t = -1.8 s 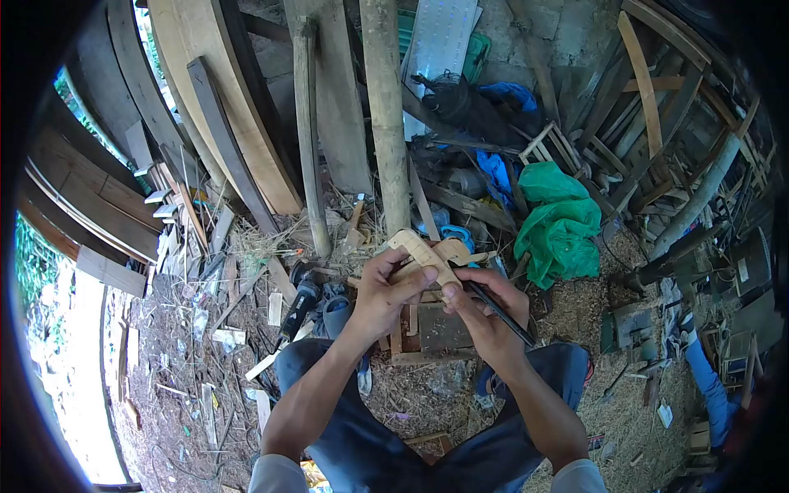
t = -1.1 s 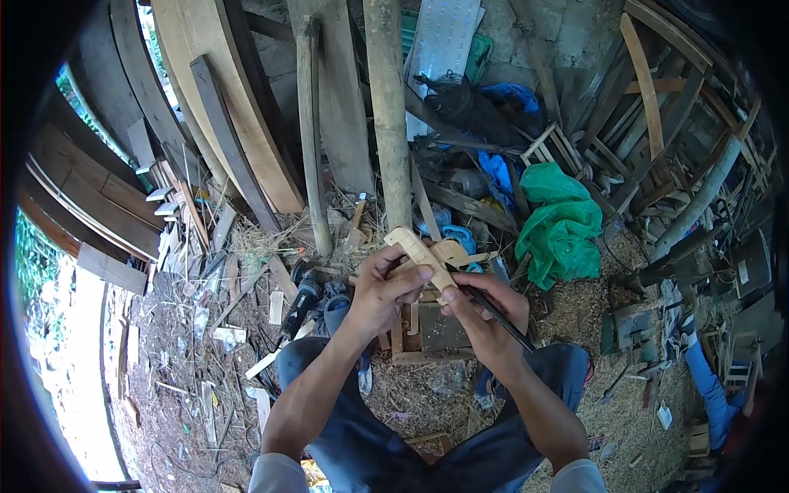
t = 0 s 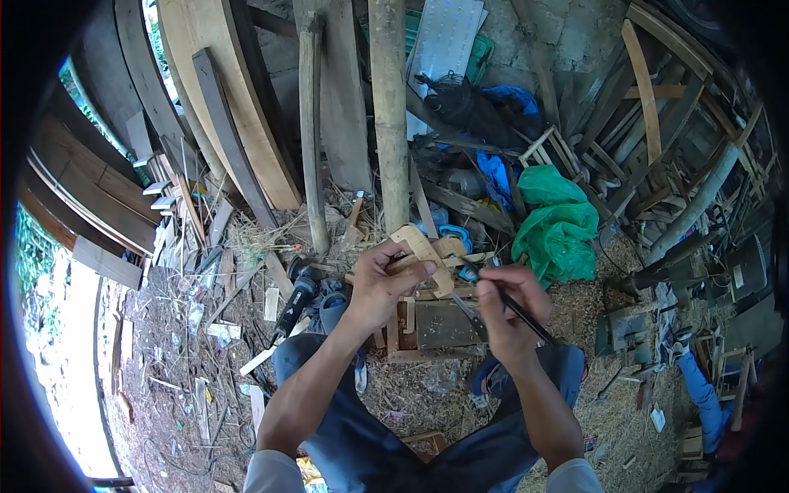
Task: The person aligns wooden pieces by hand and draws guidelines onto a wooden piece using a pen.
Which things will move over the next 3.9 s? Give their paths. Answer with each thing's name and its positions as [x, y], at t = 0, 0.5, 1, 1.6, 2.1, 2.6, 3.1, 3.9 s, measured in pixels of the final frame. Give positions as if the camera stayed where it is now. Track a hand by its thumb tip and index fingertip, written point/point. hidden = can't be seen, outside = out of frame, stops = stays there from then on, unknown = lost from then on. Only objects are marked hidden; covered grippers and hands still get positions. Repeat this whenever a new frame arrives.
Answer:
light wooden piece with hooked end: [427, 255] [433, 262] [431, 258] [429, 257] [424, 252] [451, 238] [438, 249] [437, 247]
light wooden piece with hooked end: [429, 255] [435, 260] [435, 257] [432, 256] [428, 249] [445, 246] stops
left hand: [430, 267]/[432, 248] [437, 274]/[438, 256] [432, 272]/[434, 252] [431, 271]/[433, 253] [427, 266]/[429, 251] [427, 260]/[437, 235] stops
right hand: [486, 282]/[489, 272] [464, 289]/[467, 277] [476, 290]/[481, 282] [470, 291]/[475, 281] [480, 280]/[481, 270] [467, 268]/[468, 258] [460, 275]/[460, 265] [457, 277]/[460, 265]

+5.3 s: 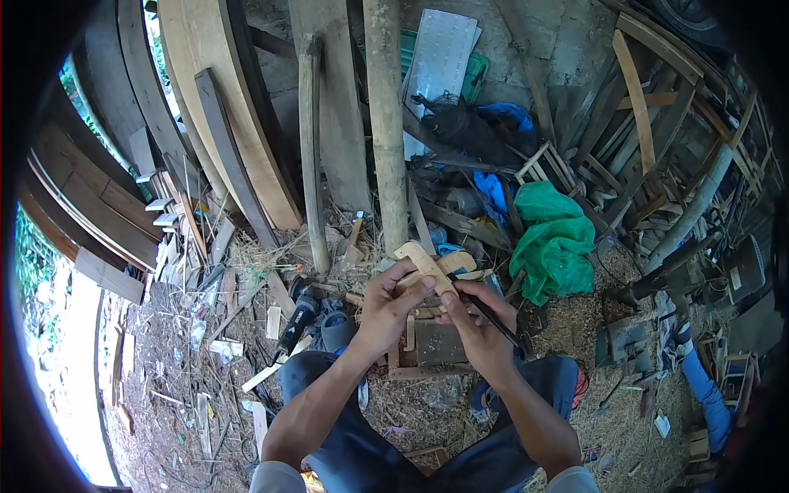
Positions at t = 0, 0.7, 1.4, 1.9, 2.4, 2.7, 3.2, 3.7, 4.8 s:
light wooden piece with hooked end: [438, 269] [429, 255] stops
left hand: [429, 282]/[435, 267] [417, 268]/[421, 254] stops
right hand: [448, 299]/[450, 286] [460, 293]/[473, 272] [457, 294]/[467, 281] [452, 295]/[462, 282] stops

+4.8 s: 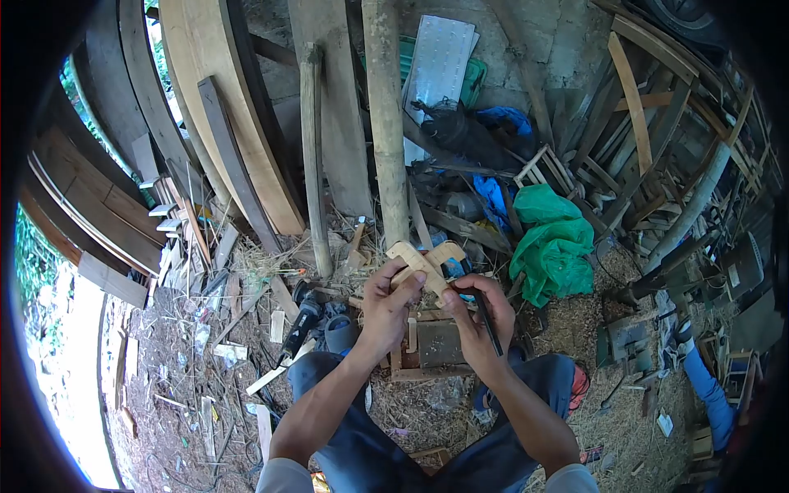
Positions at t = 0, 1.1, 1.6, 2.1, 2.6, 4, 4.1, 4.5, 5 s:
black pen: [487, 319] [481, 310] [475, 316] [494, 322] [483, 304] [483, 311] stops

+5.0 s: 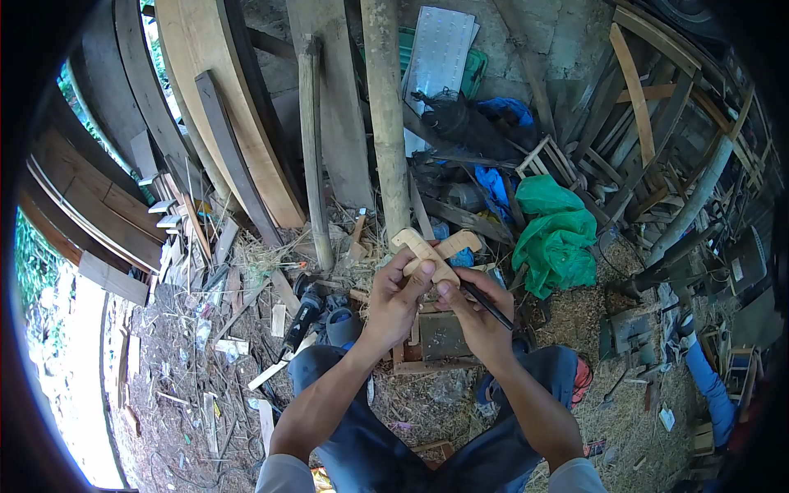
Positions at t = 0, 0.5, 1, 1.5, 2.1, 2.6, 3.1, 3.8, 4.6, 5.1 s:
light wooden piece with hooked end: [440, 251] [440, 251] [432, 243] [441, 252] [430, 241] [453, 249] stops
black pen: [486, 302] [485, 303] [509, 297] [484, 305] [511, 293] [496, 299] [495, 307] [501, 305] [487, 314] [487, 318]
left hand: [427, 266]/[435, 246] [427, 265]/[434, 246] [419, 258]/[428, 242] [432, 266]/[437, 250] [418, 254]/[423, 238] [433, 268]/[441, 247] [434, 268]/[444, 244] [434, 272]/[439, 250] [434, 275]/[440, 252] [436, 279]/[440, 251]
right hand: [446, 288]/[448, 273] [444, 288]/[447, 272] [484, 266]/[480, 254] [462, 291]/[467, 282] [481, 271]/[481, 267] [458, 279]/[462, 269] [457, 283]/[464, 269] [464, 280]/[469, 265] [459, 288]/[462, 265] [456, 289]/[462, 266]

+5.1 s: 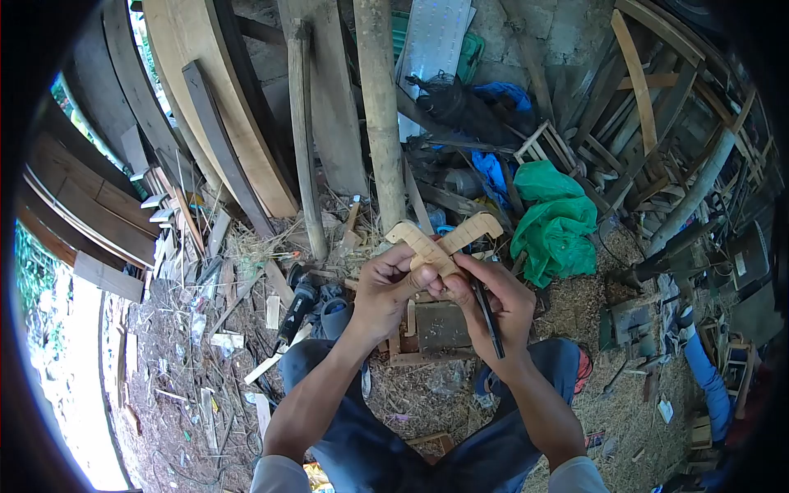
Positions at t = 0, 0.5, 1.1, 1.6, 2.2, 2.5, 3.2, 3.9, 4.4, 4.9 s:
black pen: [487, 314] [484, 313] [479, 309] [484, 302] [489, 307] [491, 304] [483, 299] [506, 300] [505, 303] [513, 303]
right hand: [454, 283]/[460, 258] [454, 283]/[460, 258] [451, 280]/[455, 256] [461, 284]/[469, 272] [464, 289]/[471, 281] [465, 288]/[473, 280] [450, 274]/[455, 266] [454, 277]/[461, 261] stops

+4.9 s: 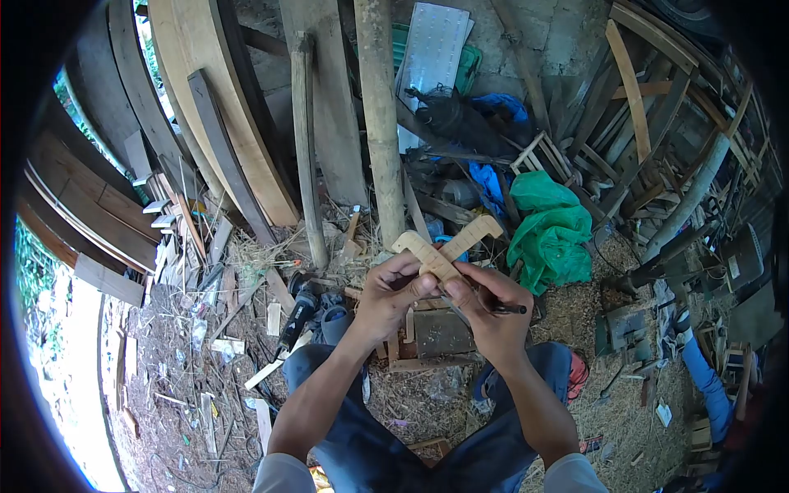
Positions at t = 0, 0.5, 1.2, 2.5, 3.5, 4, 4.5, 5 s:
right hand: [450, 289]/[458, 266] [450, 293]/[458, 270] [447, 296]/[454, 272] [449, 290]/[456, 270] [450, 289]/[459, 268] [448, 288]/[455, 267] [455, 281]/[456, 269] [483, 284]/[474, 275]

